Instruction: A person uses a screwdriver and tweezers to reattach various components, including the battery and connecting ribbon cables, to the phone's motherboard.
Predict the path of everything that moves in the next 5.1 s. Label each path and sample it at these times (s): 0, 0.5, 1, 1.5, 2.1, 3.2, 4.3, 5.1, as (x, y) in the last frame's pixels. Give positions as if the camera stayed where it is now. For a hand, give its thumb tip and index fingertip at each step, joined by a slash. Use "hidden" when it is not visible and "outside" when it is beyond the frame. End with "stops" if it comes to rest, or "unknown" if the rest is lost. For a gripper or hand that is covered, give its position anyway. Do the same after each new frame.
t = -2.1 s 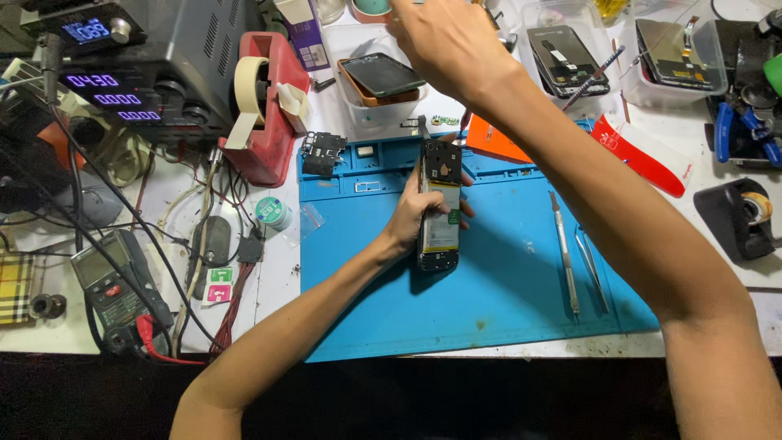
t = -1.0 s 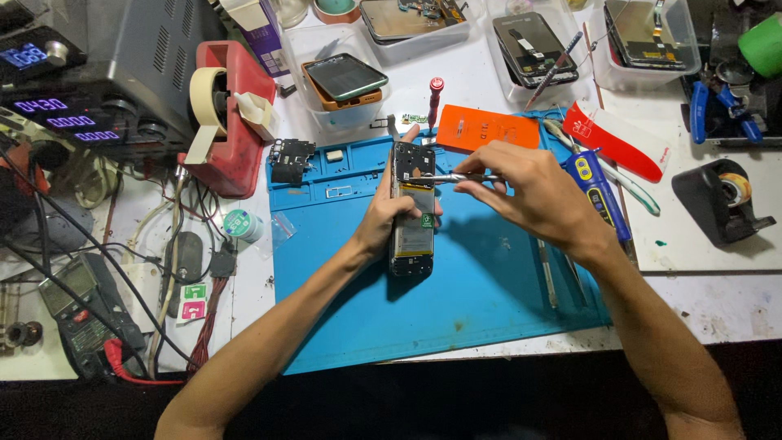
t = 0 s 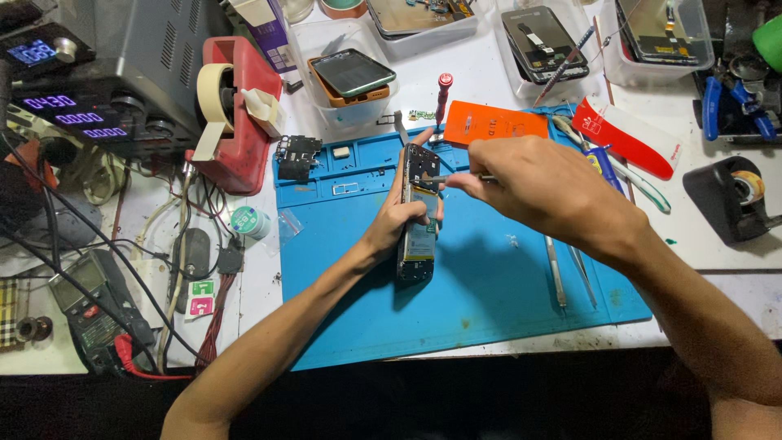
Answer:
silver precision screwdriver: (477, 180) (470, 178) (468, 182) hidden hidden (485, 150) (469, 152) (446, 158)
left hand: (427, 223)/(429, 136) (425, 216)/(424, 135) (423, 219)/(426, 136) (424, 219)/(428, 137) (421, 221)/(424, 138) (421, 217)/(429, 134) (418, 222)/(429, 138) (414, 213)/(430, 165)
right hand: (472, 190)/(479, 183) (449, 194)/(475, 182) (450, 207)/(458, 167) (426, 142)/(445, 133) (363, 23)/(372, 16) (460, 160)/(481, 174) (465, 168)/(463, 160) (438, 177)/(429, 152)

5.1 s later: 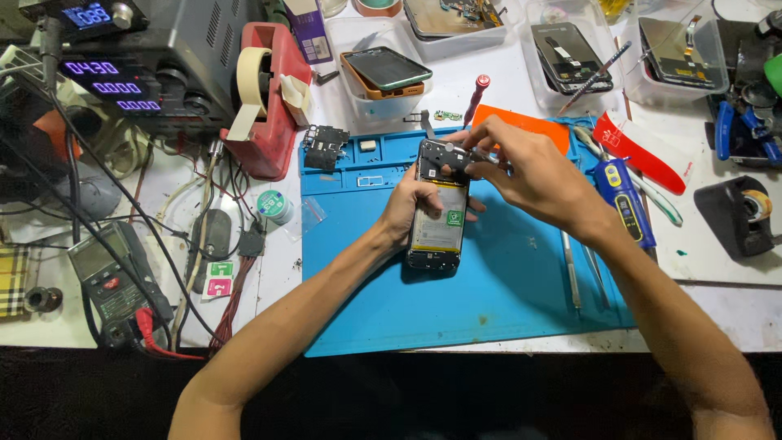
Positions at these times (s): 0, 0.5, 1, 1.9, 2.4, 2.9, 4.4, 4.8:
opened smartphone with exposed battery: (440, 210) (441, 207) (442, 211) (447, 217) (450, 239) stops
silver precision screwdriver: (484, 156) (485, 155) (486, 147) (388, 20) hidden hidden (529, 176) (528, 185)
clear plastic tub holding black and orange phone covers: (384, 83) (384, 83) (384, 83) (384, 83) (381, 67) (384, 127) (385, 137) (385, 137)
black motherboard cover plate: (444, 164) (446, 164) (451, 166) (461, 175) (473, 201) (480, 200) (469, 191) (469, 195)
left hand: (446, 208)/(465, 163) (445, 210)/(470, 157) (448, 213)/(471, 172) (443, 226)/(486, 158) (453, 234)/(497, 211) (458, 242)/(507, 216) (471, 227)/(488, 180) (467, 231)/(492, 181)
right hand: (474, 174)/(468, 149) (479, 166)/(469, 153) (471, 151)/(465, 143) (390, 45)/(396, 49) (361, 105)/(374, 98) (457, 156)/(452, 156) (522, 193)/(514, 178) (532, 200)/(533, 165)

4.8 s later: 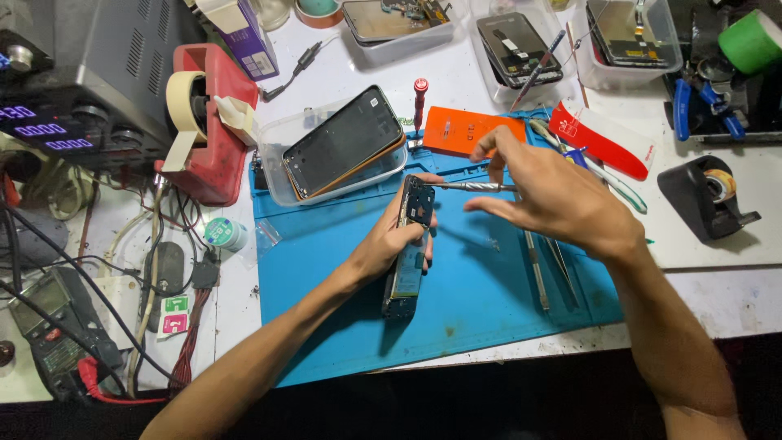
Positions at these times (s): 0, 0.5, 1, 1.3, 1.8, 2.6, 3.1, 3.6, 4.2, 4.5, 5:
silver precision screwdriver: (477, 187) (478, 184) (470, 186) (467, 155) (471, 164) (476, 179) (471, 185) (475, 191) (470, 187) (449, 158) (408, 103)
right hand: (482, 202)/(480, 165) (481, 194)/(486, 178) (478, 199)/(468, 182) (466, 183)/(454, 155) (365, 125)/(371, 116) (467, 194)/(460, 179) (475, 184)/(473, 198) (473, 208)/(483, 188) (470, 213)/(467, 191) (418, 156)/(421, 144) (409, 117)/(413, 103)

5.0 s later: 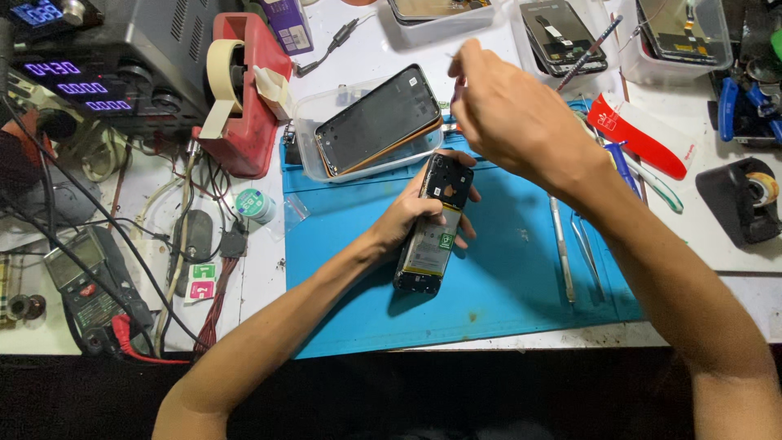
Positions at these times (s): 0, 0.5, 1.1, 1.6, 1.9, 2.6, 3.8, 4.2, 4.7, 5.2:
silver precision screwdriver: (455, 83) (537, 155) (522, 175) (494, 183) (502, 184) (500, 186) hidden (536, 158) (520, 167) (508, 175)
left hand: (440, 227)/(471, 170) (457, 221)/(483, 163) (456, 230)/(477, 167) (457, 228)/(474, 166) (455, 226)/(474, 166) (446, 228)/(473, 167) (449, 222)/(473, 170) (460, 208)/(475, 165) (452, 220)/(474, 165) (456, 223)/(469, 161)
right hand: (455, 97)/(459, 84) (536, 175)/(531, 159) (514, 195)/(505, 176) (508, 190)/(512, 187) (508, 191)/(508, 194) (506, 199)/(498, 190) (493, 119)/(463, 84) (529, 185)/(518, 161) (511, 191)/(503, 173) (505, 173)/(522, 196)

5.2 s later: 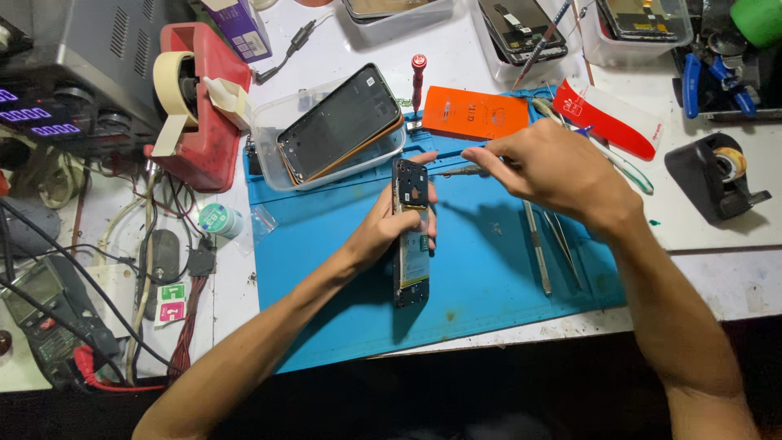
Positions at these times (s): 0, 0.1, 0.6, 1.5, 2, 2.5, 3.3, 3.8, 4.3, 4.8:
silver precision screwdriver: (474, 171) (472, 173) (480, 175) (479, 175) (476, 161) (475, 166) (474, 174) (442, 203) (440, 199) (440, 210)
left hand: (425, 223)/(436, 159) (419, 228)/(435, 158) (415, 231)/(437, 158) (415, 218)/(439, 166) (413, 218)/(438, 166) (416, 219)/(439, 177) (391, 163)/(448, 167) (393, 178)/(443, 212) (393, 174)/(438, 226) (399, 182)/(441, 197)
right hand: (470, 170)/(490, 191) (475, 168)/(494, 198) (477, 192)/(477, 166) (476, 190)/(479, 169) (488, 180)/(474, 160) (393, 129)/(395, 117) (446, 180)/(437, 147) (427, 214)/(415, 167) (439, 209)/(424, 167) (432, 219)/(417, 167)

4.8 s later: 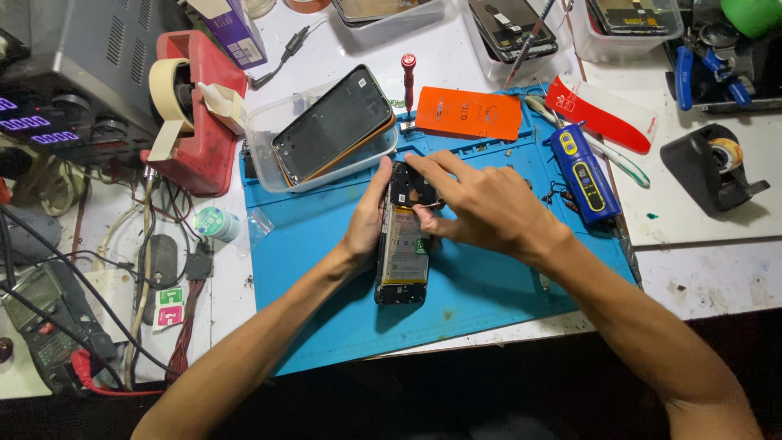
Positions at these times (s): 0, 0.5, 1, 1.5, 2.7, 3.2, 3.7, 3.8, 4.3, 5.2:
opened smartphone with exposed battery: (404, 233) (407, 233) (411, 232) (405, 232) (403, 227) (401, 228) (404, 232) (404, 232) (406, 240) (415, 250)
silver precision screwdriver: (434, 207) (430, 210) (427, 213) (512, 111) hidden hidden hidden hidden hidden hidden
black motherboard cover plate: (411, 186) (409, 184) (410, 184) (458, 136) (301, 159) stops
left hand: (392, 180)/(435, 193) (397, 184)/(437, 195) (395, 170)/(443, 172) (386, 162)/(446, 165) (373, 167)/(432, 154) (373, 167)/(431, 153) (378, 167)/(434, 154) (380, 166)/(435, 154) (391, 170)/(447, 188) (411, 183)/(451, 192)
right hand: (427, 215)/(409, 164) (427, 218)/(410, 159) (425, 217)/(412, 163) (461, 121)/(462, 134) (428, 204)/(422, 201) (425, 204)/(423, 201) (425, 212)/(423, 206) (426, 214)/(423, 208) (428, 189)/(415, 187) (431, 197)/(426, 189)

